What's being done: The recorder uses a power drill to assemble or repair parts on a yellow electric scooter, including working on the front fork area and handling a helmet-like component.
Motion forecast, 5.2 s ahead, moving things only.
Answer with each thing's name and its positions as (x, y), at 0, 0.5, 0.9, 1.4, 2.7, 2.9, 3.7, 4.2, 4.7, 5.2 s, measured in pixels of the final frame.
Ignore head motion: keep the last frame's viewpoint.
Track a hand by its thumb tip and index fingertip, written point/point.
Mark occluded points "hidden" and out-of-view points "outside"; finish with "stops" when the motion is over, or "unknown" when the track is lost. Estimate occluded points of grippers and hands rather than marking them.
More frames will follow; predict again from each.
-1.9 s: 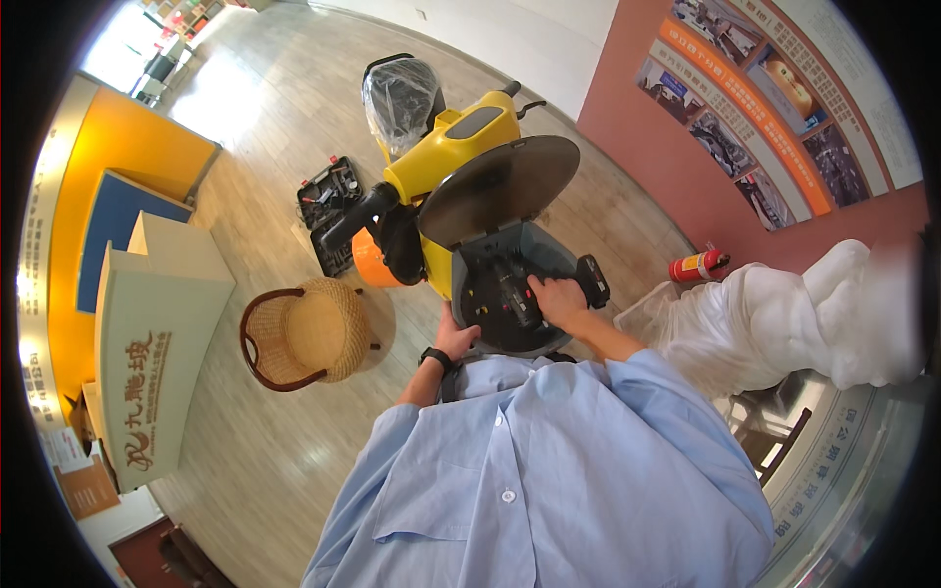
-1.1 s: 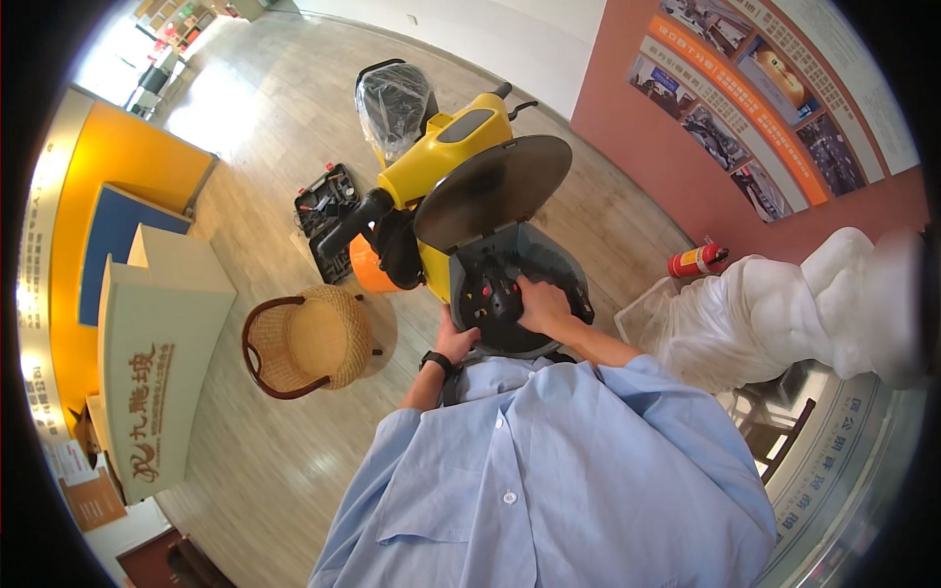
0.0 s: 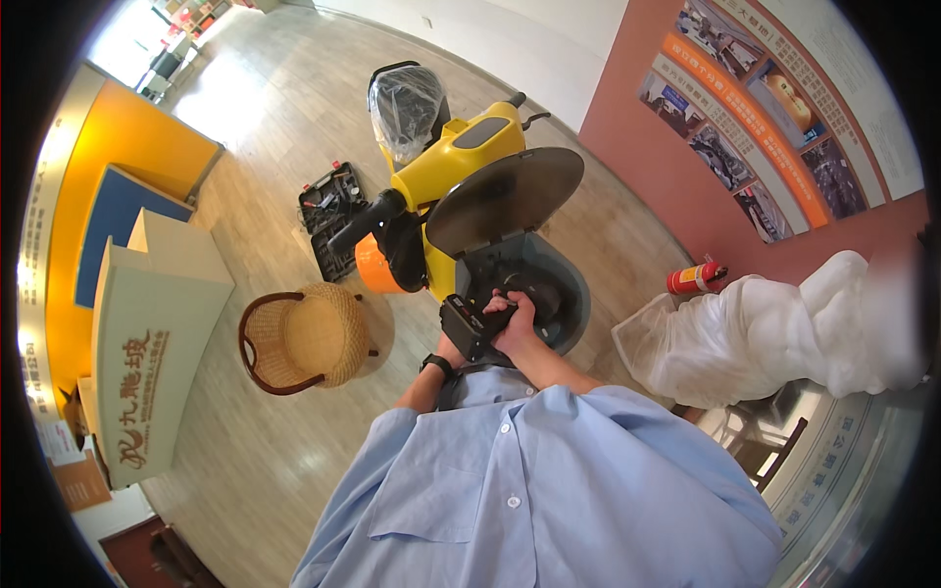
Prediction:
black cordless power drill: (497, 310) (502, 314) (503, 313) (519, 319) stops
left hand: (483, 334)/(479, 316) (490, 335)/(484, 320) (484, 336)/(479, 321) (476, 337)/(459, 308) stops
right hand: (510, 292)/(500, 293) (514, 296)/(506, 297) (516, 296)/(508, 297) (532, 303)/(521, 300) (525, 302)/(514, 305) unknown

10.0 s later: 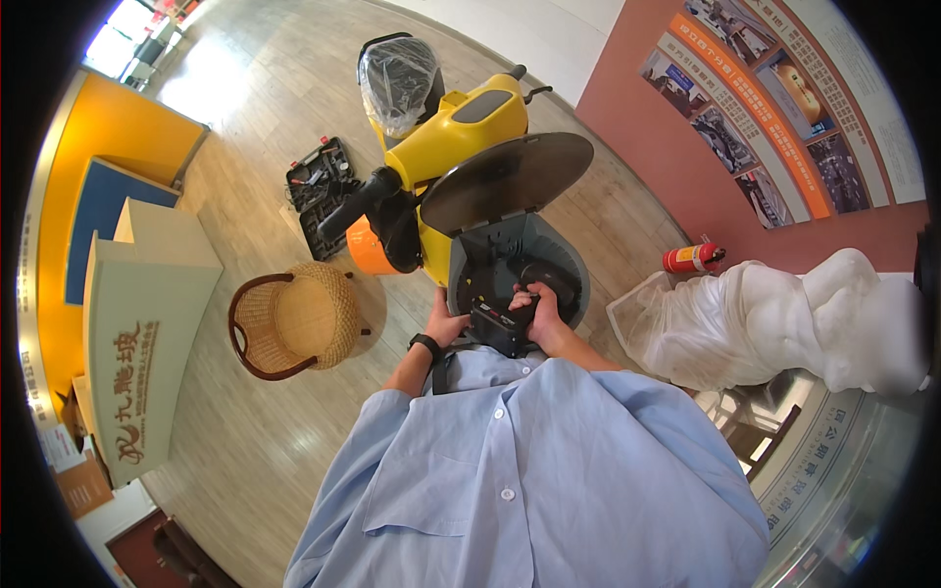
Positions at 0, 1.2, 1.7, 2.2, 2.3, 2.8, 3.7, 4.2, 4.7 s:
black cordless power drill: hidden (519, 305) (525, 304) (574, 304) (576, 306) (602, 318) (629, 339) (669, 378) (668, 461)
gray storage box with tinted hinged lid: (510, 243) (509, 241) (511, 241) (512, 247) (511, 248) (519, 256) (558, 278) (611, 286) (623, 345)
left hand: (469, 319)/(454, 292) (467, 316)/(452, 285) (469, 317)/(454, 288) (471, 324)/(457, 298) (471, 327)/(459, 301) (481, 340)/(469, 313) (504, 349)/(499, 314) (524, 346)/(535, 305) (511, 413)/(527, 361)

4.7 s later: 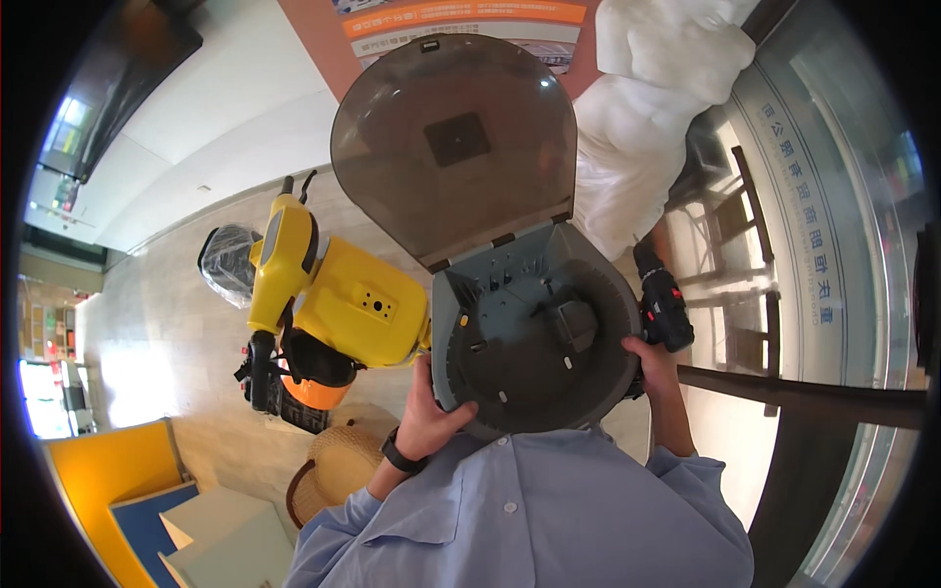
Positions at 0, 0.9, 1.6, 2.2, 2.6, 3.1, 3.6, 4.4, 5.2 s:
black cordless power drill: (660, 304) (657, 325) (658, 317) (671, 328) (666, 335) (655, 374) (673, 429) (686, 432) (599, 452)
gray storage box with tinted hinged lid: (509, 273) (504, 271) (518, 267) (538, 272) (534, 272) (522, 307) (552, 366) (664, 403) (570, 327)
orange helmet: (318, 372) (318, 372) (318, 372) (318, 372) (323, 377) (327, 437) (348, 463) hidden (569, 387)
left hand: (474, 404)/(448, 359) (431, 237)/(458, 245) (392, 274)/(409, 267) (309, 380)/(299, 378) (298, 379)/(297, 374) (248, 475)/(252, 478) (340, 468)/(339, 422) (555, 458)/(553, 441) (548, 371)/(538, 362)
right hand: (625, 343)/(638, 307) (615, 356)/(635, 322) (621, 358)/(634, 334) (635, 353)/(641, 337) (632, 359)/(637, 344) (614, 395)/(628, 378) (631, 444)/(650, 424) (663, 452)/(674, 439) (592, 451)/(596, 449)

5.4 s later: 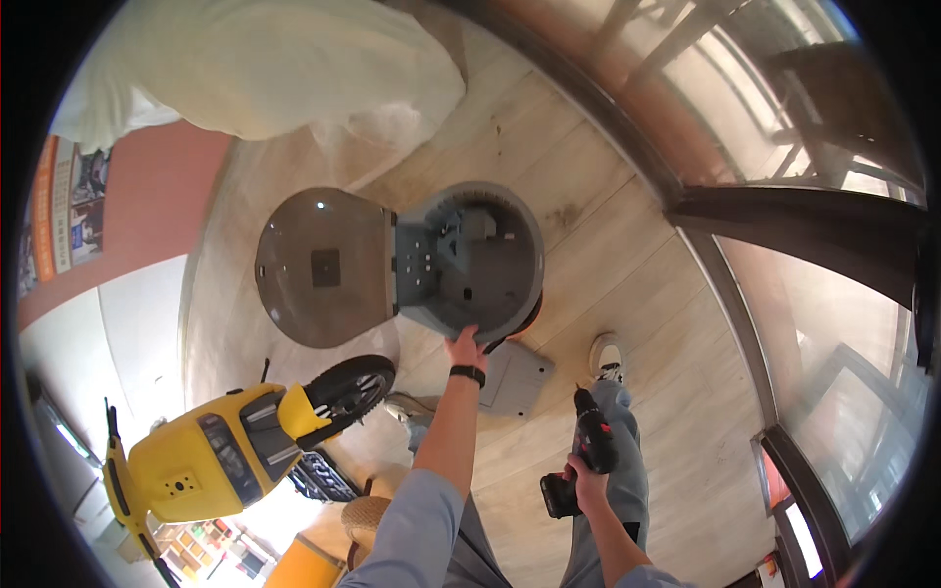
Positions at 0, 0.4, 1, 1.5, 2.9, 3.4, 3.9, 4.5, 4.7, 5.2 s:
black cordless power drill: (590, 444) (580, 441) (610, 308) (587, 306) (579, 294) (547, 329) (518, 360) (599, 418) (584, 415) (579, 414)
gray storage box with tinted hinged lid: (429, 263) (422, 243) (432, 282) (421, 301) (438, 282) stops
orange helmet: (531, 315) (525, 299) (494, 353) (462, 407) (474, 302) (482, 363) (439, 397) (501, 306) (495, 288) (482, 286)
left hand: (475, 327)/(456, 319) (465, 304)/(450, 300) (482, 365)/(468, 355) (458, 420)/(440, 403) (392, 471)/(415, 458) (537, 549)/(573, 535) (448, 475)/(450, 454) (477, 376)/(475, 352) (486, 353)/(479, 329) (484, 340)/(479, 325)
right hand: (570, 459)/(576, 447) (557, 457)/(565, 437) (575, 326)/(590, 319) (546, 336)/(564, 312) (555, 308)/(572, 300) (516, 362)/(531, 328) (494, 398)/(522, 360) (576, 422)/(588, 415) (563, 426)/(575, 413) (559, 426)/(570, 411)

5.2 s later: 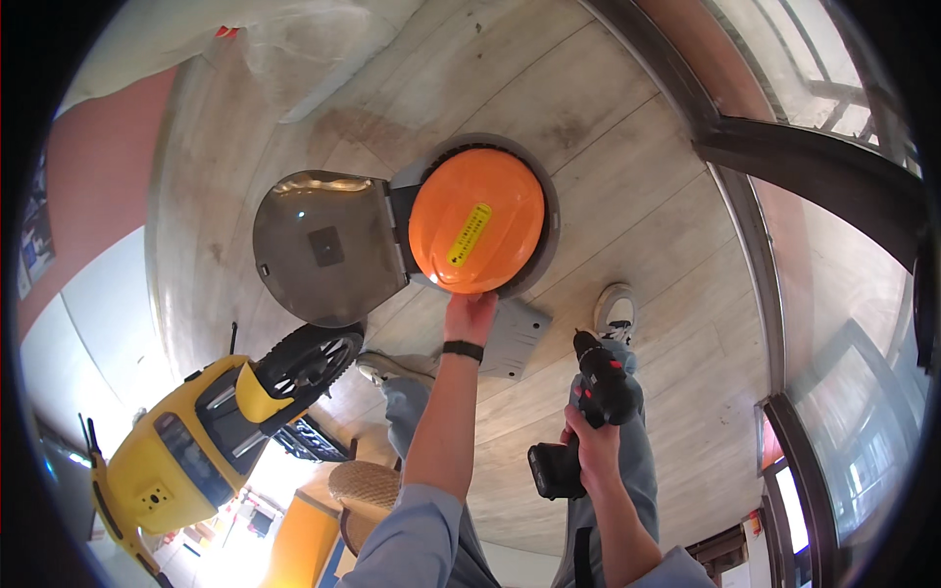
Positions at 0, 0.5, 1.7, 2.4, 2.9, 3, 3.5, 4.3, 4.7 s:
black cordless power drill: (598, 397) (603, 396) (603, 392) (608, 392) (605, 388) (610, 389) (612, 387) (581, 434) (410, 498)
gray storage box with tinted hinged lid: (406, 231) (406, 231) (406, 231) (406, 231) (413, 235) (425, 240) (472, 237) (443, 262) (443, 262)
orange helmet: (476, 220) (495, 220) (498, 220) (502, 219) (502, 219) (502, 219) hidden hidden hidden
left hand: (480, 289)/(473, 269) (463, 297)/(460, 293) (492, 233)/(440, 195) (466, 259)/(436, 239) (334, 335)/(320, 331) (342, 347)/(323, 341) (539, 312)/(513, 308) (438, 510)/(437, 500) (292, 520)/(293, 510)
right hand: (572, 413)/(587, 390) (569, 411)/(585, 390) (571, 410)/(585, 389) (575, 408)/(589, 387) (577, 404)/(587, 387) (584, 403)/(594, 386) (588, 399)/(597, 390) (574, 418)/(577, 426) (388, 480)/(401, 490)

